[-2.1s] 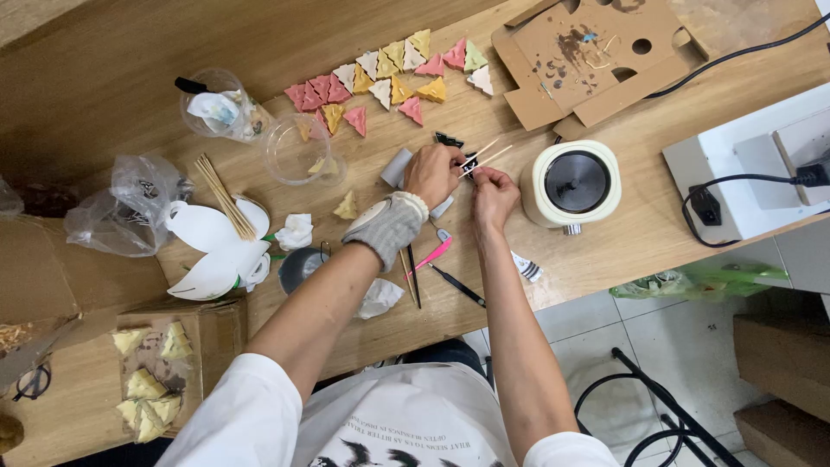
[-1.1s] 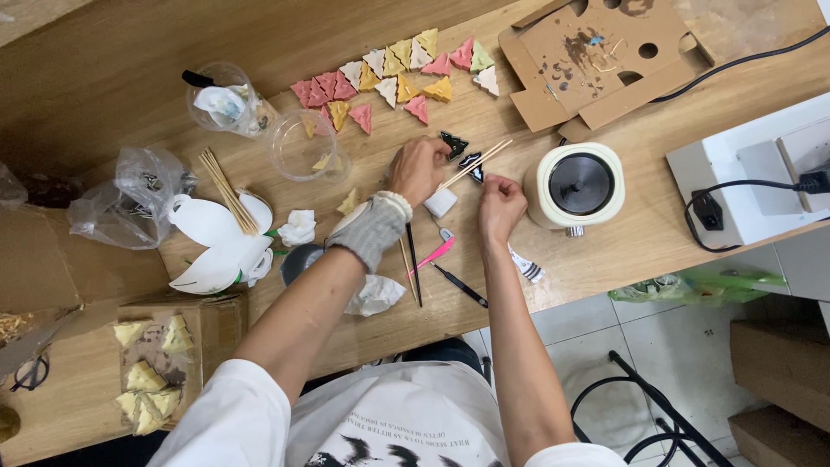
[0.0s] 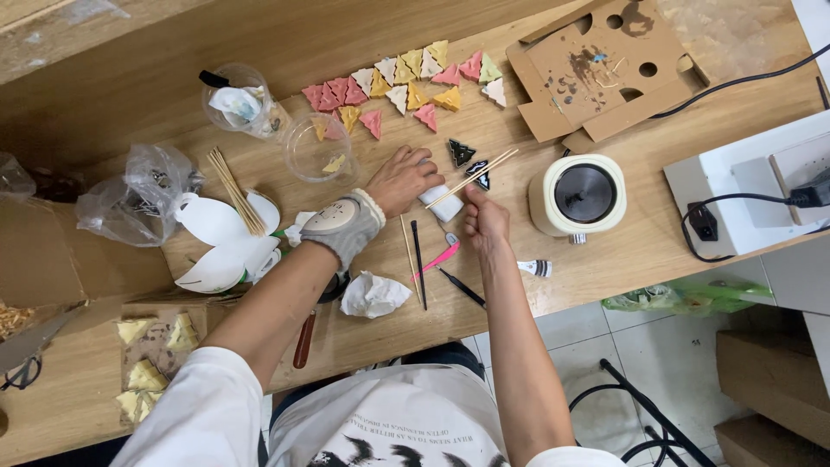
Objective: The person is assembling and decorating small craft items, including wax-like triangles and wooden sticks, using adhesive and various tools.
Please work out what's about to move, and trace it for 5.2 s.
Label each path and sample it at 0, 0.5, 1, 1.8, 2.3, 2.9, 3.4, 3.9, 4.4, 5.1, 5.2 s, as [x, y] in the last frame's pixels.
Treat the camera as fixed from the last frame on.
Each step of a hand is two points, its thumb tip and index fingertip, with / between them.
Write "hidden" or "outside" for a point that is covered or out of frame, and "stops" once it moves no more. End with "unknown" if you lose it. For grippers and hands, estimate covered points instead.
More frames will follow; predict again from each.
left hand: [416, 188]/[438, 183] [420, 188]/[439, 182] [413, 199]/[430, 193] [448, 187]/[454, 171] [453, 188]/[458, 175] [456, 187]/[469, 176] [456, 189]/[469, 171] [455, 187]/[469, 174] [457, 185]/[471, 174] stops

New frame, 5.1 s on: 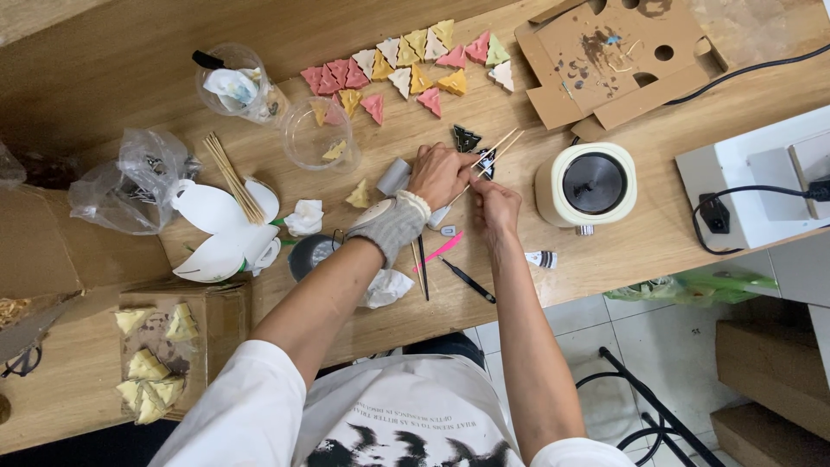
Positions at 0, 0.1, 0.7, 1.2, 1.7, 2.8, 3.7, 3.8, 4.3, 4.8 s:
black tweezers: [469, 280] [469, 280] [469, 280] [469, 280] [484, 256] [499, 174] [498, 184] stops
left hand: [467, 170]/[478, 158] [468, 168]/[476, 159] [469, 169]/[477, 158] [390, 187]/[386, 161] [423, 201]/[420, 178] [476, 179]/[476, 154] [472, 170]/[473, 161] [471, 170]/[472, 163] [480, 171]/[477, 162] [478, 169]/[477, 161]
right hand: [476, 176]/[476, 191] [474, 174]/[477, 192] [474, 173]/[472, 185] [493, 242]/[496, 237] [478, 258]/[489, 255] [501, 178]/[504, 174] stops

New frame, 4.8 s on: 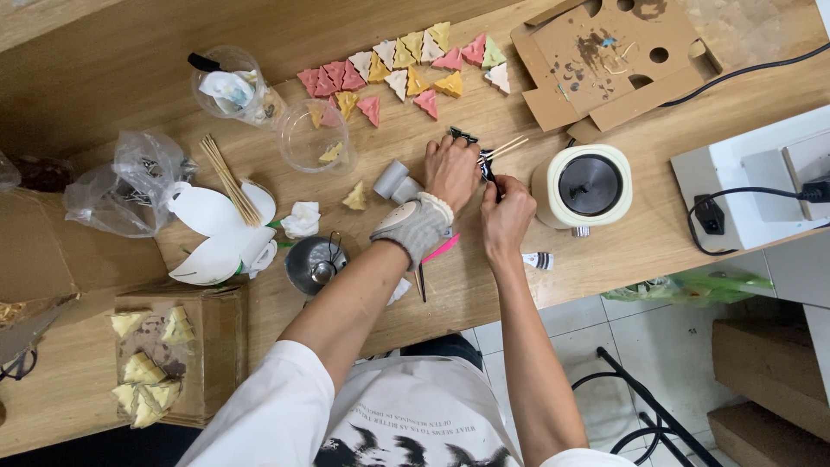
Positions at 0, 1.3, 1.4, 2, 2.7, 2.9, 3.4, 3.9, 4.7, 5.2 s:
black tweezers: [493, 180] [498, 178] [497, 175] [500, 183] [506, 190] [505, 194] [504, 190] [503, 178] [506, 181] [506, 186]
left hand: [474, 168]/[473, 160] [477, 166]/[478, 157] [477, 166]/[478, 157] [475, 167]/[476, 158] [432, 160]/[434, 155] [442, 158]/[443, 158] [444, 162]/[447, 162] [448, 168]/[448, 167] [450, 170]/[451, 169] [461, 172]/[456, 168]
right hand: [494, 183]/[499, 177] [497, 181]/[502, 175] [497, 179]/[502, 173] [498, 185]/[504, 180] [506, 192]/[512, 187] [503, 198]/[510, 192] [504, 194]/[510, 189] [502, 179]/[507, 174] [506, 184]/[511, 179] [505, 189]/[510, 182]

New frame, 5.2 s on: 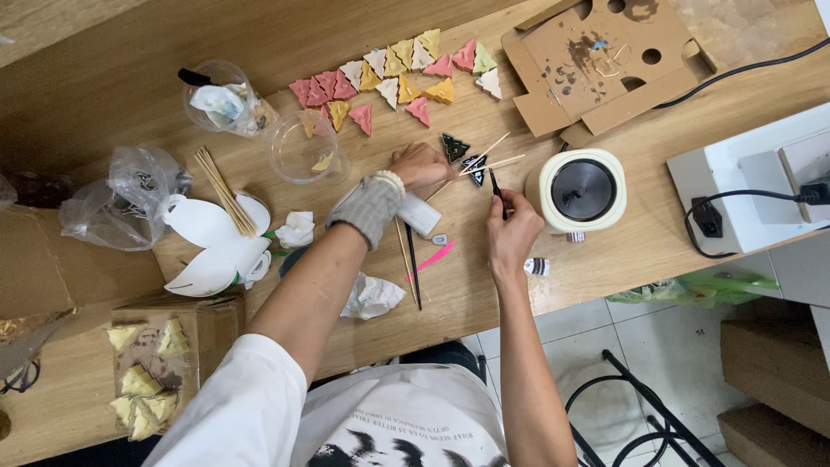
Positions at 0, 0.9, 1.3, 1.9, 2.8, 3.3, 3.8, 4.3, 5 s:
pair of wooden skewers: [472, 169] [456, 144] [444, 204] [428, 234] [460, 220] [451, 156] [455, 148] [477, 153] [473, 161]
black tweezers: [498, 193] [499, 194] [530, 188] [419, 288] [522, 207] [492, 215] [490, 185] stops
left hand: [455, 179]/[451, 175] [451, 157]/[446, 156] [434, 216]/[439, 221] [414, 247]/[428, 247] [419, 250]/[423, 240] [427, 179]/[427, 170] [432, 170]/[432, 163] [448, 175]/[449, 173] [451, 174]/[450, 176]
right hand: [498, 196]/[503, 190] [492, 194]/[497, 193] [504, 191]/[502, 193] [441, 282]/[422, 265] [474, 206]/[468, 212] [500, 215]/[485, 220] [492, 190]/[494, 191] stops

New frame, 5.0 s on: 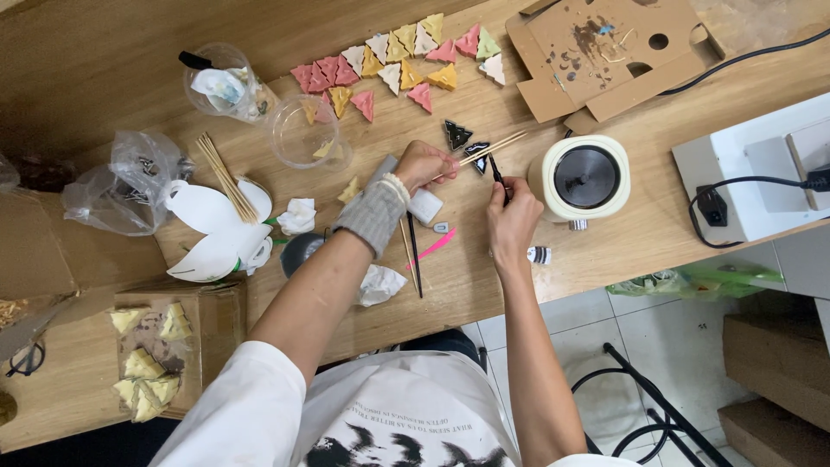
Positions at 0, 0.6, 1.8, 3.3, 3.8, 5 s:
black tweezers: [498, 178] [499, 172] [485, 155] [484, 161] [497, 172] [496, 175]
right hand: [500, 182]/[504, 180] [502, 178]/[506, 178] [485, 166]/[480, 161] [486, 170]/[484, 162] [500, 178]/[503, 175] [499, 179]/[503, 173]

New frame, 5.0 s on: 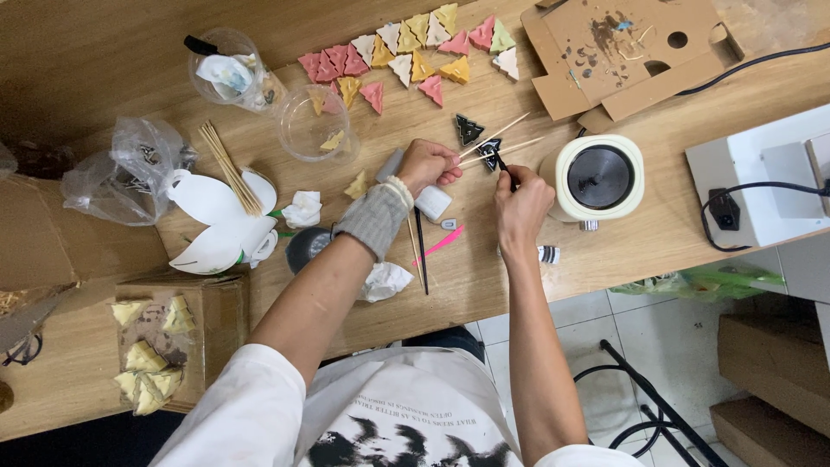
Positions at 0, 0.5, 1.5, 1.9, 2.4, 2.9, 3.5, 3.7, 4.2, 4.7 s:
left hand: [457, 159]/[460, 161] [478, 167]/[467, 147] [473, 160]/[465, 156] [474, 161]/[469, 154] [470, 160]/[469, 163] [469, 161]/[470, 162] [469, 162]/[469, 163] [470, 161]/[469, 163] [480, 169]/[471, 153] [477, 161]/[476, 149]

